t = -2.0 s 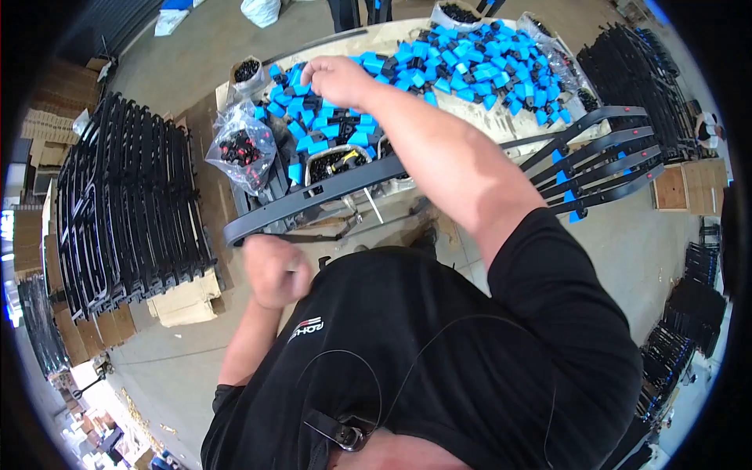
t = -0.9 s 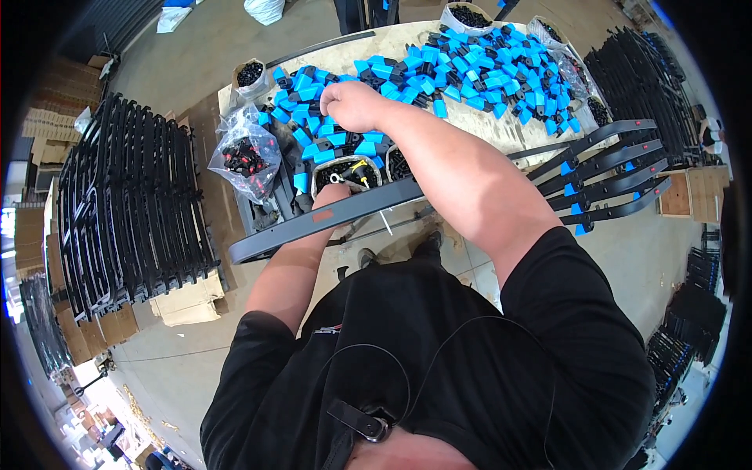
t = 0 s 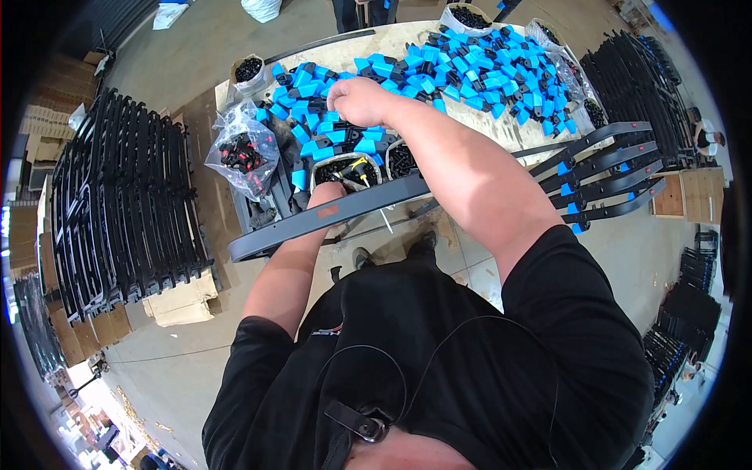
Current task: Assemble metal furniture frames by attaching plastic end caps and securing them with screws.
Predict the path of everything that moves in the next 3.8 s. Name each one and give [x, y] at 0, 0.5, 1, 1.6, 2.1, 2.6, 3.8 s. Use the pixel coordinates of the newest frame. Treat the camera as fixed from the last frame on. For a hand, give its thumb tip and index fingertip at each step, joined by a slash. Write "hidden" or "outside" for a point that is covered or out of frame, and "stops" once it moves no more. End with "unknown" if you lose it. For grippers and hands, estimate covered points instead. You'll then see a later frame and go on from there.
left hand: [346, 203]/[341, 202] [340, 196]/[336, 193] [322, 148]/[318, 144] [331, 253]/[330, 250] [248, 142]/[247, 134] [307, 123]/[303, 101] [304, 192]/[310, 201]
right hand: [339, 106]/[332, 109] [337, 109]/[330, 113] [324, 113]/[334, 130] [313, 87]/[337, 100] [326, 66]/[332, 87] [323, 81]/[338, 99] outside/[384, 30]

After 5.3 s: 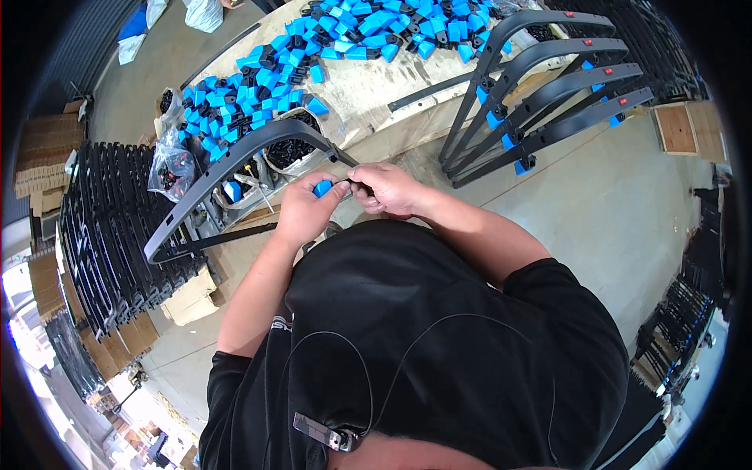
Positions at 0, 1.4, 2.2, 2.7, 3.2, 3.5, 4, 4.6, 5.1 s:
blue and black plastic end cap: [323, 188] [339, 187] [339, 171] [339, 168] [334, 157] stops
handful of small black screws: [362, 188] [373, 176] hidden hidden [359, 167] [355, 176] hidden hidden hidden
left hand: [343, 190]/[337, 189] [348, 179]/[352, 176] [350, 174]/[351, 162] [349, 174]/[353, 169] [337, 189]/[328, 184] [342, 179]/[341, 166] [324, 167]/[326, 167] [322, 156]/[328, 168] [326, 164]/[325, 165]
right hand: [352, 173]/[358, 190] [363, 158]/[364, 173] [347, 145]/[350, 156] [339, 146]/[342, 161] [351, 135]/[343, 165] [350, 137]/[324, 170] [338, 157]/[348, 155] stops

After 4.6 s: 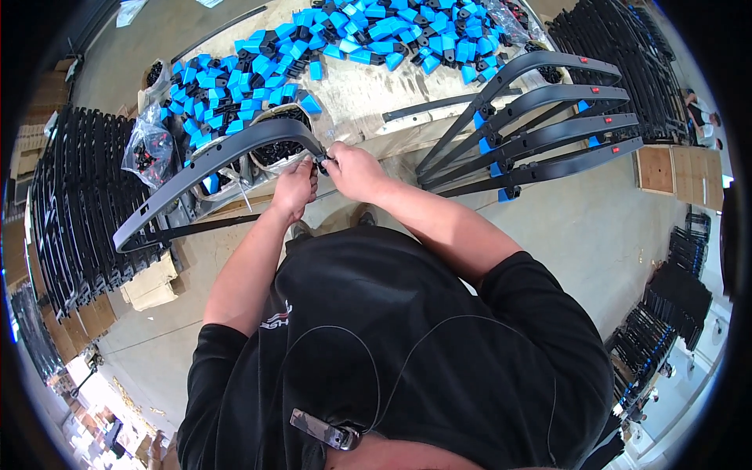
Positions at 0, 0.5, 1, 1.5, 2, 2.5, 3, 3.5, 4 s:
blue and black plastic end cap: [309, 103] [309, 103] [309, 103] [309, 103] [308, 103] [330, 98] [307, 229] [186, 261] [185, 256]
left hand: [309, 158]/[313, 172] [313, 168]/[312, 168] [304, 155]/[314, 166] [311, 159]/[317, 170] [285, 212]/[288, 215] [265, 274]/[267, 269] [240, 246]/[243, 241] [198, 278]/[193, 270] [179, 277]/[180, 270]
right hand: [327, 164]/[336, 161] [326, 165]/[335, 162] [326, 166]/[336, 162] [326, 164]/[334, 160] [313, 111]/[328, 107] [329, 87]/[331, 96] [314, 209]/[313, 231] [196, 234]/[190, 249] [182, 241]/[187, 251]

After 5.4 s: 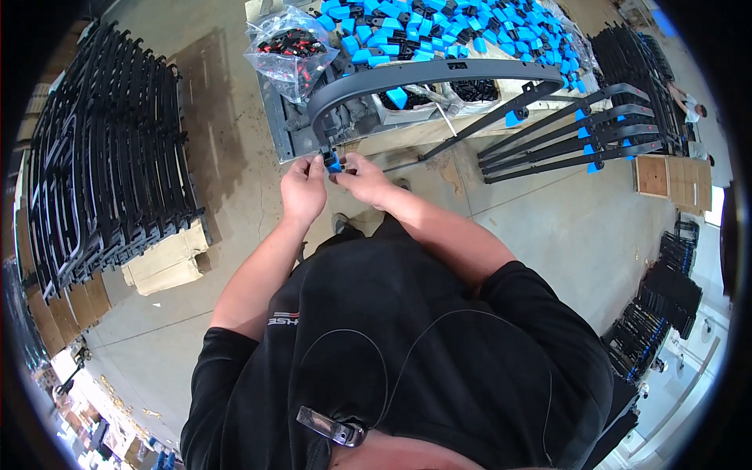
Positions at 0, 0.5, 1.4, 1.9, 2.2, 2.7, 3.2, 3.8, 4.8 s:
left hand: [318, 161]/[320, 170] [346, 191]/[345, 178] [320, 158]/[314, 162] stops
right hand: [334, 177]/[341, 165] [360, 146]/[334, 167] [335, 153]/[333, 150] [336, 152]/[333, 148] [331, 146]/[335, 161] [331, 140]/[333, 150] [330, 140]/[332, 151] [331, 140]/[334, 154] [439, 135]/[442, 135]

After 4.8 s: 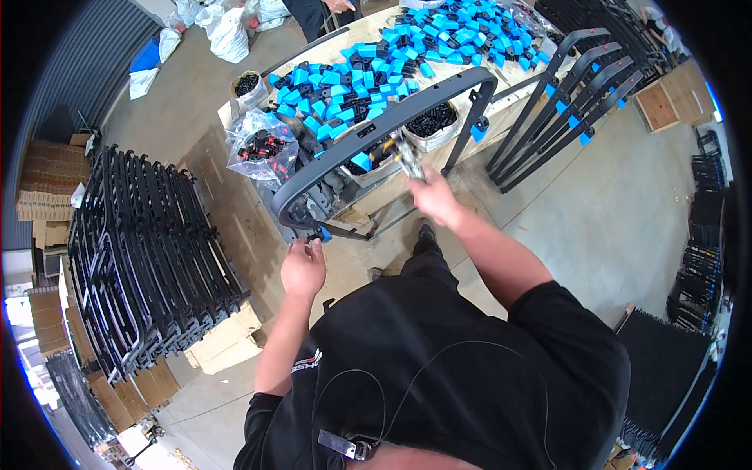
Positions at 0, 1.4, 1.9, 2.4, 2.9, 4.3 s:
yellow and black T-handle hex key: [385, 147] [280, 256] [296, 246] stops
silver ratchet wrench: [410, 162] [372, 231] [383, 238] [388, 241] [337, 230] [334, 230]
left hand: [318, 244]/[311, 245] [281, 259]/[282, 252] [298, 241]/[297, 243] [306, 244]/[301, 242] [299, 238]/[302, 238] [303, 237]/[302, 241]
right hand: [410, 180]/[415, 178] [368, 244]/[363, 232] [382, 254]/[385, 255] [388, 258]/[393, 257] [346, 244]/[347, 230] [337, 244]/[342, 238]

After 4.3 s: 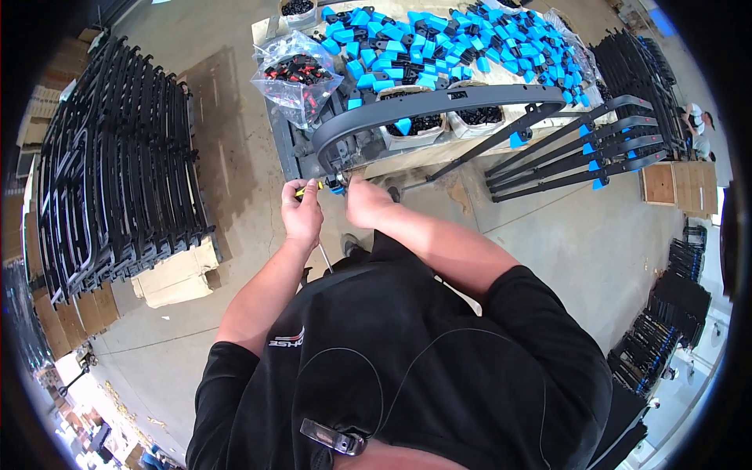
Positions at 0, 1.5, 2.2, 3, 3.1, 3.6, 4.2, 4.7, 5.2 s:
yellow and black T-handle hex key: [305, 190] [302, 195] [303, 193] [303, 192] [305, 193] [301, 190] [384, 169] [523, 153] [525, 128]
silver ratchet wrench: [345, 184] [348, 203] [345, 195] [353, 203] [354, 203] [352, 188] [400, 200] [481, 151] [497, 163]
left hand: [313, 181]/[309, 185] [313, 184]/[307, 188] [312, 182]/[307, 186] [322, 195]/[293, 188] [331, 208]/[311, 202] [327, 192]/[320, 199] [385, 187]/[390, 184] [490, 151]/[487, 147] [510, 147]/[489, 133]
right hand: [345, 200]/[351, 195] [340, 215]/[348, 222] [347, 203]/[357, 189] [350, 228]/[357, 204] [350, 228]/[360, 205] [352, 203]/[357, 194] [404, 188]/[400, 178] [520, 157]/[508, 146] [534, 127]/[524, 130]

